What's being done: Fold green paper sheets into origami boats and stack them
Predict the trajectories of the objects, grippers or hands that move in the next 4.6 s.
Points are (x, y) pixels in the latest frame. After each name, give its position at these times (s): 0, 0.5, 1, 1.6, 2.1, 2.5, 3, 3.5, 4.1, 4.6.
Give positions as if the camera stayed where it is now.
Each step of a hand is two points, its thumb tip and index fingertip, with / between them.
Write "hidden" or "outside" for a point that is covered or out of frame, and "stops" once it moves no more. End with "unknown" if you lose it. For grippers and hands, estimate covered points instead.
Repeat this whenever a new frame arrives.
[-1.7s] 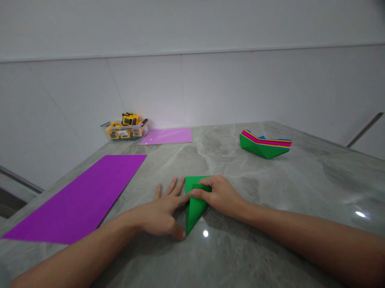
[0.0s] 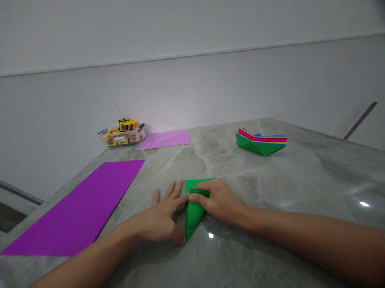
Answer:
folded green paper sheet: (196, 205) (194, 204) (192, 195) (193, 191) (196, 187) (197, 187) (198, 186) (197, 188) (197, 191) (198, 195)
left hand: (184, 241)/(194, 192) (182, 232)/(187, 185) (174, 181)/(184, 190) (197, 204)/(202, 189) (189, 199)/(195, 192) (181, 194)/(192, 186) (183, 194)/(191, 199) (188, 202)/(191, 206) (181, 207)/(187, 202) (190, 201)/(197, 209)
right hand: (189, 196)/(201, 205) (189, 194)/(199, 202) (196, 181)/(206, 195) (195, 185)/(200, 194) (200, 176)/(205, 191) (203, 174)/(208, 189) (202, 174)/(209, 191) (202, 175)/(208, 192) (201, 176)/(209, 194) (200, 183)/(207, 200)

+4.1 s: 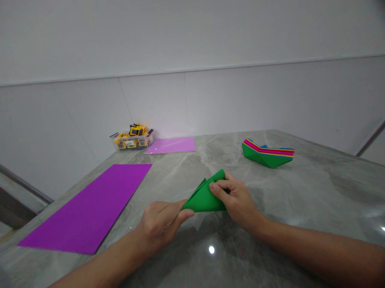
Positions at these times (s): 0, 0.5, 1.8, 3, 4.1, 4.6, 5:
folded green paper sheet: (205, 198) (206, 202) (203, 210) (192, 190) (204, 188) (209, 184) (210, 186)
left hand: (190, 212)/(195, 208) (198, 207)/(205, 216) (205, 216)/(203, 239) (190, 195)/(193, 208) (196, 196)/(197, 222) (198, 194)/(200, 216) (195, 196)/(196, 216)
right hand: (210, 184)/(216, 202) (208, 191)/(214, 208) (203, 199)/(211, 214) (199, 190)/(205, 202) (188, 222)/(196, 240) (199, 204)/(205, 215) (195, 216)/(202, 220)

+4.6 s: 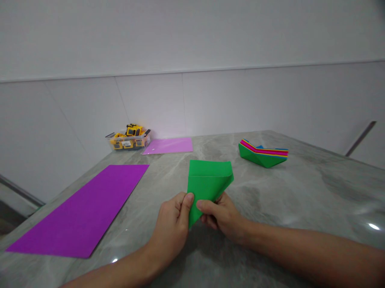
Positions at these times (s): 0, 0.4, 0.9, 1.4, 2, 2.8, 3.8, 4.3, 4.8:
folded green paper sheet: (206, 184) (207, 186) (207, 185) (210, 190) (203, 188) (195, 198) stops
left hand: (195, 195)/(197, 217) (192, 197)/(193, 217) (191, 194)/(191, 215) (194, 193)/(200, 219) (196, 196)/(197, 213) (202, 215)/(203, 235) (201, 216)/(201, 236) (203, 216)/(201, 238) (200, 219)/(199, 240)
right hand: (196, 204)/(203, 216) (192, 217)/(200, 220) (195, 204)/(201, 220) (194, 212)/(201, 224) (197, 202)/(204, 210) (197, 204)/(212, 221) (196, 201)/(207, 217) (199, 193)/(216, 213) (198, 207)/(211, 223)

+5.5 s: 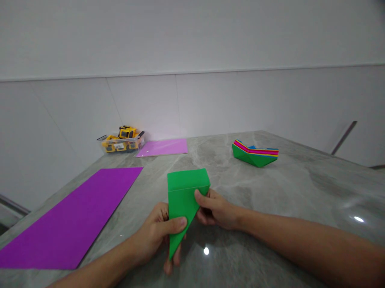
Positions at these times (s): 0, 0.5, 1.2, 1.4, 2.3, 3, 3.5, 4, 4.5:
left hand: (188, 219)/(186, 241) (187, 224)/(182, 244) (190, 215)/(192, 225) (188, 213)/(189, 225) (189, 213)/(190, 226) (183, 196)/(179, 210) (179, 194)/(179, 207) (182, 194)/(181, 206) (178, 199)/(177, 209)
right hand: (196, 192)/(206, 219) (191, 197)/(208, 218) (193, 187)/(203, 214) (196, 193)/(200, 220) (194, 196)/(204, 216) (191, 207)/(207, 223) (186, 216)/(202, 230) (189, 202)/(207, 229) (191, 209)/(208, 219)

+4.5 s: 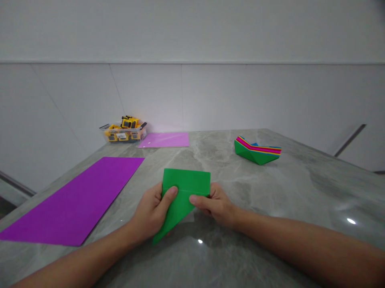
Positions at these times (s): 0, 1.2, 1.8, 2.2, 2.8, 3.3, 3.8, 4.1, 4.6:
folded green paper sheet: (180, 197) (176, 190) (185, 195) (185, 191) (186, 199) (184, 179) (179, 177) (171, 192) (173, 186)
left hand: (178, 189)/(177, 199) (173, 182)/(175, 192) (186, 189)/(193, 199) (184, 189)/(191, 196) (185, 195)/(193, 202) (179, 183)/(182, 183) (180, 184)/(180, 185) (178, 189)/(179, 188) (170, 174)/(170, 179)
right hand: (190, 199)/(206, 210) (186, 183)/(194, 208) (199, 172)/(202, 201) (196, 179)/(199, 204) (194, 184)/(200, 212) (193, 178)/(195, 190) (193, 181)/(195, 192) (190, 192)/(188, 197) (192, 179)/(197, 192)

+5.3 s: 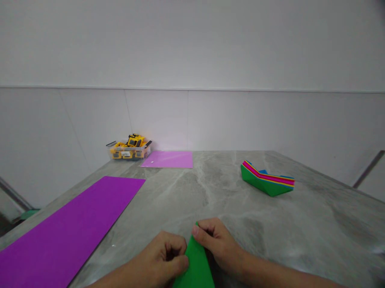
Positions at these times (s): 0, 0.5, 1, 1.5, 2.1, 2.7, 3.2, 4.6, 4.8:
folded green paper sheet: (194, 270) (196, 262) (192, 254) (193, 248) (185, 213) (190, 228) (188, 225) (188, 231) (189, 235)
left hand: (195, 259)/(181, 274) (188, 241)/(180, 260) (180, 225)/(169, 247) (179, 221)/(169, 241) (174, 221)/(179, 222) (182, 240)/(187, 253) (185, 239)/(190, 245) (186, 237)/(194, 234) (185, 242)/(196, 238)
right hand: (192, 228)/(205, 247) (201, 208)/(208, 225) (200, 211)/(207, 228) (206, 205)/(209, 222) (203, 215)/(204, 197) (192, 237)/(190, 250) (194, 234)/(190, 244) (200, 225)/(196, 237) (202, 229)/(198, 243)

